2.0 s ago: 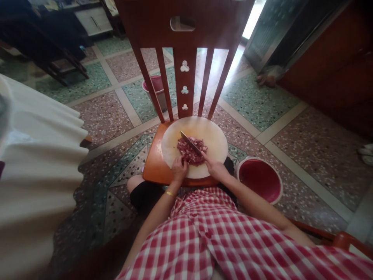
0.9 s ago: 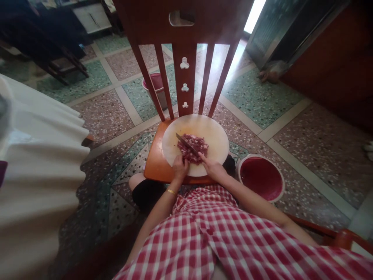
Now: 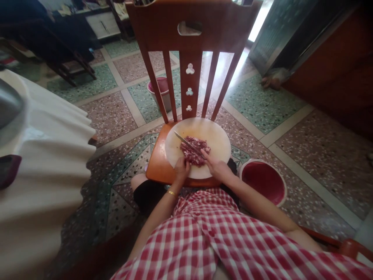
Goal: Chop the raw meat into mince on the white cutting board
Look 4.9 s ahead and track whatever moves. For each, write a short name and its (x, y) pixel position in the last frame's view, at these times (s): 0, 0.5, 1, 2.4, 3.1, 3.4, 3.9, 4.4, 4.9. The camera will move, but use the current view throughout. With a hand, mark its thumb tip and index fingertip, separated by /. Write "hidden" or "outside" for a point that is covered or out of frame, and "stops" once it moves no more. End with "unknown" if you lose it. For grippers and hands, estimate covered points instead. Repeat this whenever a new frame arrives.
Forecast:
steel cleaver with dark handle: (189, 145) (201, 140) (209, 141) (194, 125) (194, 122) (192, 140) (189, 127) (193, 145) (192, 146)
right hand: (205, 162)/(202, 150) (215, 162)/(213, 151) (217, 159)/(217, 151) (209, 157)/(207, 144) (209, 153)/(207, 140) (206, 158)/(204, 145) (207, 158)/(204, 144) (206, 160)/(203, 148) (206, 161)/(202, 150)

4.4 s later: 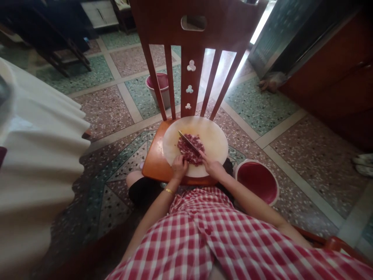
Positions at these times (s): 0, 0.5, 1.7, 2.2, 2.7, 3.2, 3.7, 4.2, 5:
steel cleaver with dark handle: (191, 144) (191, 144) (196, 141) (209, 158) (193, 141) (189, 144) (189, 129) (194, 145) (190, 130)
left hand: (184, 161)/(185, 157) (185, 161)/(186, 157) (185, 161)/(186, 157) (197, 163)/(195, 153) (185, 145)/(185, 143) (183, 156)/(185, 155) stops
right hand: (205, 158)/(201, 147) (204, 160)/(200, 149) (209, 160)/(206, 151) (216, 175)/(216, 169) (205, 157)/(201, 147) (202, 158)/(198, 148) (205, 154)/(202, 143) (206, 165)/(205, 155) (207, 164)/(204, 152)

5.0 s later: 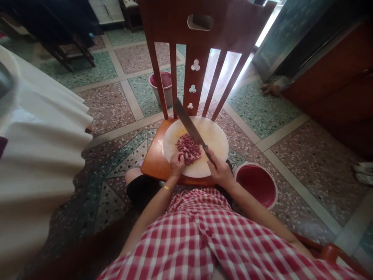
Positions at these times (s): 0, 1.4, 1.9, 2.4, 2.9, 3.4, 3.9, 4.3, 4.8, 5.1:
steel cleaver with dark handle: (192, 129) (195, 144) (202, 132) (200, 125) (198, 141) (201, 142) (204, 130) (204, 126) (204, 131) (205, 124)
left hand: (182, 156)/(184, 155) (165, 146)/(167, 144) (179, 140)/(180, 138) (179, 151)/(181, 149) stops
right hand: (208, 164)/(205, 152) (210, 164)/(208, 154) (217, 159)/(216, 147) (214, 158)/(213, 146) (211, 158)/(210, 147) (213, 160)/(212, 150) (216, 155)/(215, 144) (216, 154)/(216, 143) (216, 155)/(215, 144) (218, 153)/(218, 142)

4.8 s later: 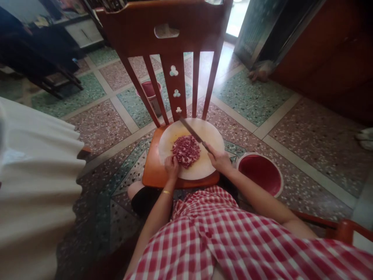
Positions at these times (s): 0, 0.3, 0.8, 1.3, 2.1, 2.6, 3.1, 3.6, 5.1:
steel cleaver with dark handle: (194, 134) (193, 127) (197, 140) (200, 138) (200, 136) (199, 128) (210, 133) (194, 138) (189, 147)
right hand: (210, 155)/(208, 144) (211, 153)/(209, 141) (212, 154)/(210, 144) (214, 152)/(212, 143) (215, 153)/(214, 143) (217, 150)/(215, 139) (226, 149)/(224, 141) (210, 151)/(208, 144) (205, 163)/(200, 153)

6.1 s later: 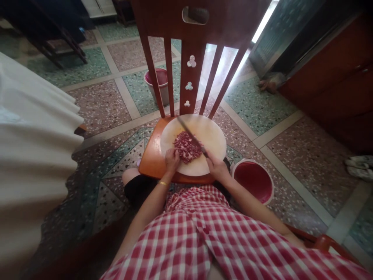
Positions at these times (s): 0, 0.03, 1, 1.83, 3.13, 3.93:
steel cleaver with dark handle: (191, 135) (191, 143) (188, 170) (193, 142) (179, 124) (183, 125)
left hand: (177, 151)/(179, 150) (177, 151)/(179, 150) (165, 164)/(166, 159) (174, 141)/(174, 136) (175, 153)/(178, 149) (177, 153)/(180, 150)
right hand: (208, 160)/(205, 149) (207, 161)/(204, 151) (211, 186)/(207, 176) (208, 162)/(205, 159) (195, 155)/(194, 142) (197, 153)/(196, 141)

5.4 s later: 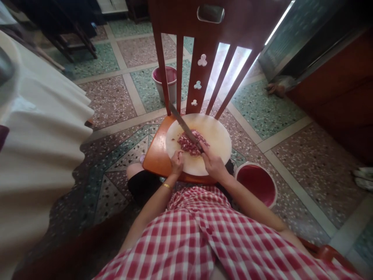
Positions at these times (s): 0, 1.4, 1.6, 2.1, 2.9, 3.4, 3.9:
steel cleaver with dark handle: (186, 129) (195, 139) (195, 119) (194, 139) (201, 137) (200, 133) (200, 118)
right hand: (202, 156)/(201, 144) (206, 155)/(204, 144) (207, 152)/(206, 140) (206, 156)/(205, 146) (212, 151)/(210, 141) (212, 150)/(209, 140) (214, 149)/(212, 138)

